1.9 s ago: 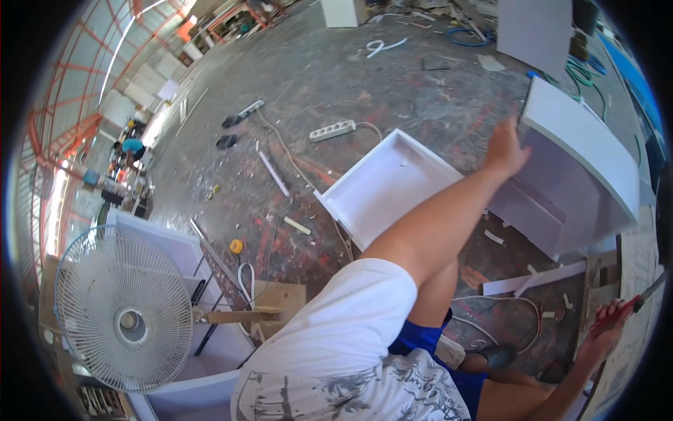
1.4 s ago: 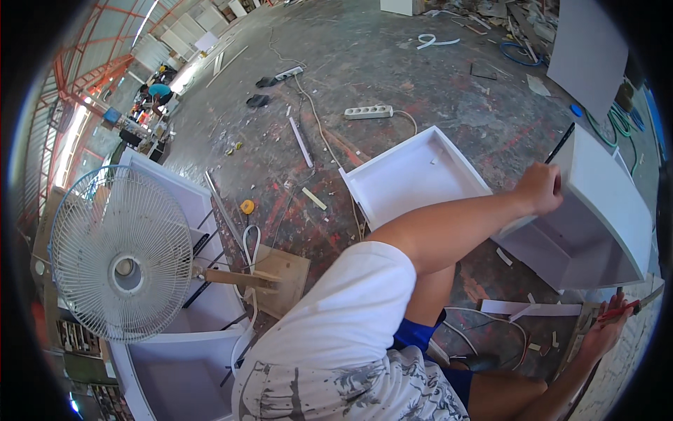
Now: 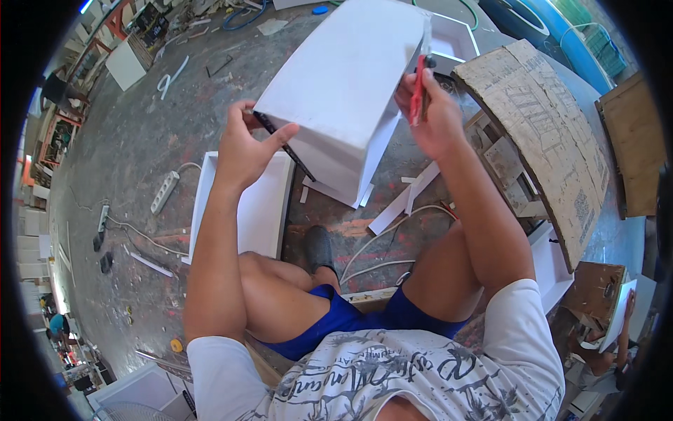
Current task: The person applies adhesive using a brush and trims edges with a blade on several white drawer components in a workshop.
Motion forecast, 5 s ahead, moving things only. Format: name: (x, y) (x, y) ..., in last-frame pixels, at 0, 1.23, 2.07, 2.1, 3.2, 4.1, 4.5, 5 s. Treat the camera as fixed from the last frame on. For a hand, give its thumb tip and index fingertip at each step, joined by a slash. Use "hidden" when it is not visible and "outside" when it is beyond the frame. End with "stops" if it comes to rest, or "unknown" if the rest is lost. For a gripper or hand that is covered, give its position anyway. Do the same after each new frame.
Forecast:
white drawer with black slide rail: (342, 105) (369, 116) (376, 119) (377, 120) (367, 112) (358, 107) (356, 108) (356, 113)
red utility knife: (423, 72) (459, 130) (455, 132) (455, 133) (479, 99) (428, 147) (415, 147) (414, 149)
left hand: (290, 126)/(253, 109) (381, 133)/(363, 100) (377, 123)/(359, 100) (376, 123)/(358, 100) (330, 103)/(320, 69) (306, 95)/(295, 74) stops
right hand: (424, 74)/(406, 79) (471, 138)/(492, 141) (469, 144)/(492, 145) (467, 143)/(491, 145) (482, 112)/(469, 108) (434, 160)/(446, 160) (423, 156)/(436, 155) (426, 161)/(440, 158)

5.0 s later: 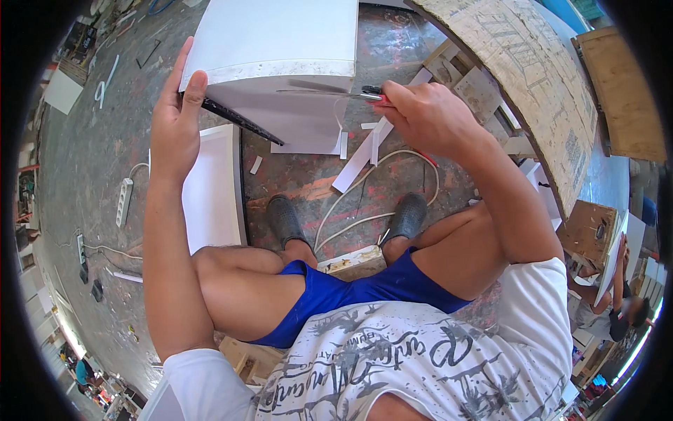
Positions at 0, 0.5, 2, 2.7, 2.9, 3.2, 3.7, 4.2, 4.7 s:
white drawer with black slide rail: (279, 65) (277, 72) (275, 70) (257, 84) (263, 85) (266, 91) (263, 96) (260, 101) (260, 101)
red utility knife: (368, 96) (382, 98) (353, 129) (333, 120) (327, 122) (330, 120) (329, 124) (312, 125) (320, 130)
left hand: (204, 68)/(192, 42) (200, 67)/(194, 42) (196, 70)/(190, 40) (157, 37)/(149, 20) (236, 26)/outside (249, 34)/(245, 1) stops
right hand: (385, 109)/(404, 103) (389, 107)/(408, 102) (368, 135)/(377, 130) (341, 134)/(347, 120) (330, 134)/(337, 119) (323, 130)/(344, 135) (319, 132)/(340, 138) (309, 133)/(329, 137) (310, 139)/(327, 141)

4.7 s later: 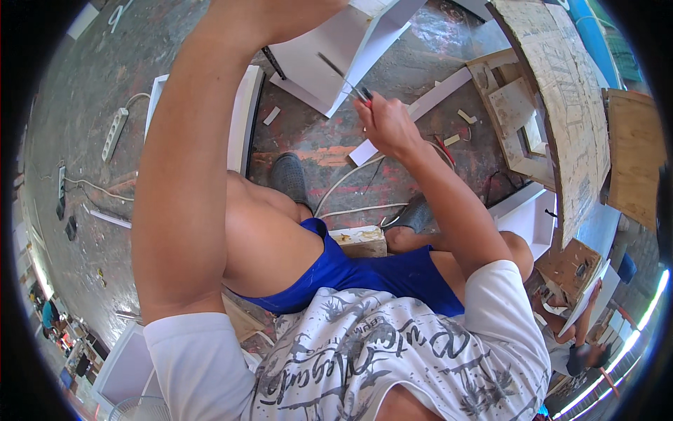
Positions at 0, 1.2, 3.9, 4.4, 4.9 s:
white drawer with black slide rail: (336, 44) (326, 48) hidden hidden (316, 33)
red utility knife: (364, 97) (353, 104) (340, 110) stops
right hand: (353, 103)/(367, 110) (344, 112)/(355, 115) (334, 115)/(345, 120) stops

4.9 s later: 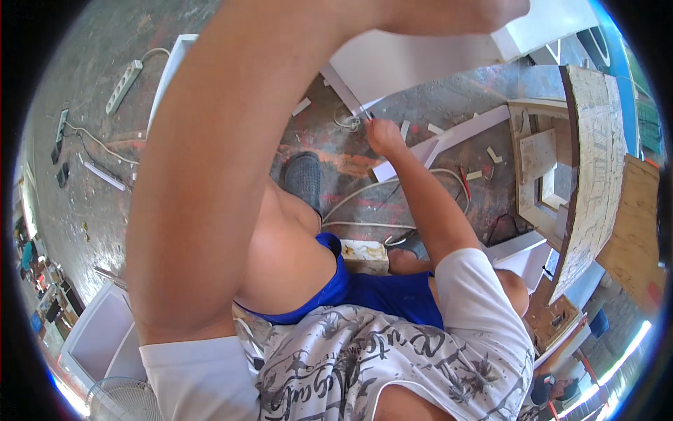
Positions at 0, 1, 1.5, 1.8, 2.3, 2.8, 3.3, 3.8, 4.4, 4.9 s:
white drawer with black slide rail: (410, 51) (422, 50) (422, 50) (444, 41) (500, 18) (513, 21) (506, 30) (495, 28) stops
red utility knife: (369, 119) (378, 127) (384, 135) (423, 154) (474, 85) (468, 102) (458, 136) (449, 111) (472, 100) (446, 116)
right hand: (363, 121)/(372, 131) (385, 131)/(388, 132) (390, 142)/(394, 142) (418, 156)/(417, 166) (480, 72)/(446, 58) (470, 102)/(447, 112) (475, 153)/(444, 178) (469, 130)/(438, 143) (475, 116)/(445, 136) (448, 150)/(428, 148)

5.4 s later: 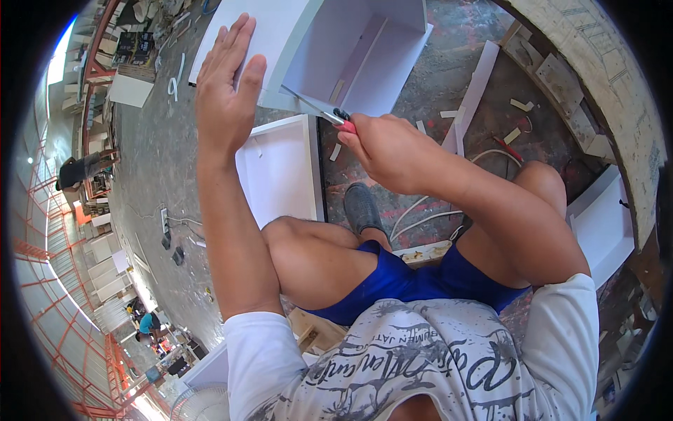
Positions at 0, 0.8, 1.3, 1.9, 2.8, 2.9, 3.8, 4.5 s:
white drawer with black slide rail: (321, 47) (304, 64) (306, 86) (314, 88) (308, 99) (309, 98) (316, 97) (322, 96)
red utility knife: (339, 120) (333, 138) (320, 145) (337, 155) (344, 144) (344, 143) (359, 144) (375, 158)
left hand: (263, 56)/(254, 20) (285, 100)/(257, 37) (283, 111)/(256, 48) (283, 104)/(259, 43) (278, 103)/(256, 44) stops
right hand: (341, 136)/(364, 143) (335, 156)/(354, 157) (322, 163)/(337, 160) (339, 170)/(354, 172) (348, 159)/(362, 160) (347, 157)/(361, 158) (359, 156)/(372, 155) (372, 166)/(381, 167)

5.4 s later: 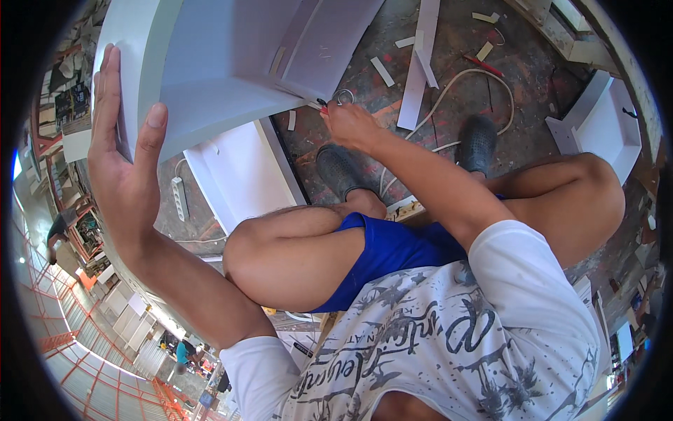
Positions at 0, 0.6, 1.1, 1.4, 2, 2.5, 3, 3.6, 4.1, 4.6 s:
white drawer with black slide rail: (231, 58) (221, 64) (227, 61) (218, 67) (217, 62) (222, 61) (218, 65) (232, 50) (200, 66) (199, 54)
red utility knife: (321, 106) (325, 114) (330, 109) (331, 113) (338, 111) (329, 112) (330, 115) (346, 108) (342, 102) (323, 73)
left hand: (162, 102)/(118, 54) (161, 106)/(117, 59) (157, 106)/(114, 60) (151, 108)/(114, 56) (162, 109)/(119, 58) (161, 110)/(118, 60) (156, 111)/(112, 63) (164, 102)/(121, 51) (171, 136)/(127, 62) (171, 122)/(127, 64)
right hand: (321, 116)/(334, 115) (326, 121)/(338, 120) (328, 117)/(338, 119) (332, 118)/(342, 119) (339, 117)/(350, 120) (334, 121)/(341, 122) (334, 119)/(343, 124) (342, 116)/(351, 119) (339, 109)/(347, 112) (323, 82)/(327, 88)

